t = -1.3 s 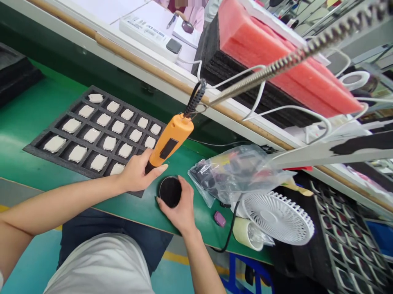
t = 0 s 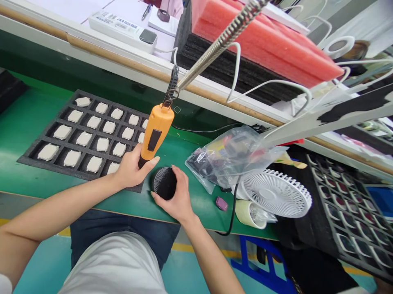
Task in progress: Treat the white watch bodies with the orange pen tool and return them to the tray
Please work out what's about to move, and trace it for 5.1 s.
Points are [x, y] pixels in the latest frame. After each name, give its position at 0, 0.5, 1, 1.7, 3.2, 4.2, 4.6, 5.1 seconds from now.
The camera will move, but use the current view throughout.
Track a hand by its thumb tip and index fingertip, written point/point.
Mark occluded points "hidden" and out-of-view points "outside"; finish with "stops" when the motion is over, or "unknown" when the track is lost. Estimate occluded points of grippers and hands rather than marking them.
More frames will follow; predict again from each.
round black screw dish: [165, 183] [164, 185] [167, 184] [170, 182] [173, 182] stops
right hand: [158, 190]/[170, 169] [159, 194]/[163, 171] [164, 188]/[167, 166] [166, 178]/[167, 166] [177, 178]/[180, 168] [174, 186]/[178, 169] [175, 187]/[180, 168] [175, 181]/[179, 166]

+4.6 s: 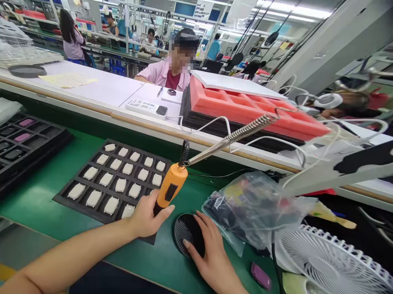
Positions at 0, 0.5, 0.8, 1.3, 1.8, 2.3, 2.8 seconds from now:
right hand: [191, 242]/[194, 217] [191, 234]/[194, 214] [193, 235]/[195, 216] [195, 239]/[196, 217] [195, 244]/[197, 216] [196, 238]/[198, 220] [212, 237]/[208, 223]

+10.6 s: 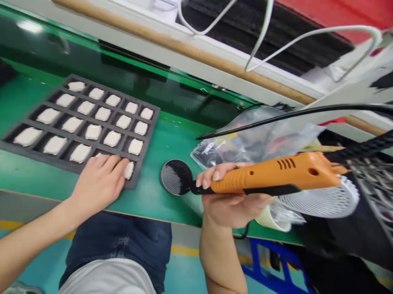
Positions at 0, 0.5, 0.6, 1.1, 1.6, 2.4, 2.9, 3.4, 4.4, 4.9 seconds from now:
orange electric screwdriver (pen tool): [264, 177] [259, 186] [267, 188] [282, 196] [302, 207] [292, 206] [270, 196] [268, 198] [233, 197] [231, 200]
white watch body: [128, 170] [121, 168] [120, 170] hidden hidden hidden hidden [160, 191] [161, 201] [162, 205]
left hand: [124, 171]/[130, 161] [122, 169]/[122, 163] [128, 177]/[131, 169] [172, 194]/[179, 180] [187, 198]/[189, 180] [178, 203]/[178, 203] [180, 199]/[174, 199] [157, 200]/[162, 190] [158, 204]/[167, 198] [161, 208]/[170, 200]
right hand: [273, 194]/[239, 166] [263, 201]/[236, 173] [267, 203]/[238, 173] [287, 209]/[255, 179] [313, 223]/[275, 188] [298, 222]/[262, 184] [260, 207]/[245, 178] [277, 216]/[255, 183] [257, 213]/[223, 186] [250, 210]/[228, 188]

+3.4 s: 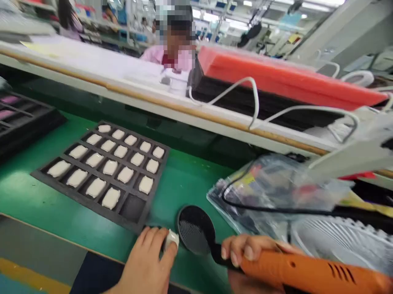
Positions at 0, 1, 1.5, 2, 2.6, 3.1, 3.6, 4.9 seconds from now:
orange electric screwdriver (pen tool): [301, 272] [259, 263] [258, 267] [230, 260] [224, 257] [220, 254] [215, 250] [240, 261]
white watch body: [171, 240] [173, 250] [175, 256] [174, 253] [174, 254] [175, 253] [174, 252] [177, 257]
left hand: [168, 252]/[174, 240] [170, 259]/[180, 251] [173, 265]/[184, 255] [173, 265]/[183, 257] [172, 265]/[183, 256] [172, 264]/[182, 255] [173, 263]/[182, 254] [178, 273]/[186, 260]
right hand: outside/[281, 248] [294, 293]/[245, 245] [284, 286]/[251, 249] [253, 274]/[233, 248] [237, 272]/[229, 249] unknown

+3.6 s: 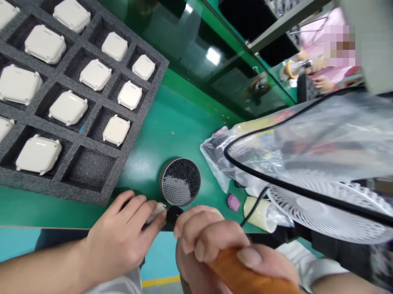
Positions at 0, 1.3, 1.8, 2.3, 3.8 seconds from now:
orange electric screwdriver (pen tool): [243, 274] [277, 279] [255, 271] [238, 265] [294, 270]
left hand: [154, 225]/[165, 213] [158, 233]/[169, 217] [157, 230]/[168, 216] [157, 232]/[167, 217] [150, 231]/[163, 220]
right hand: outside/[207, 266] outside/[304, 284] unknown

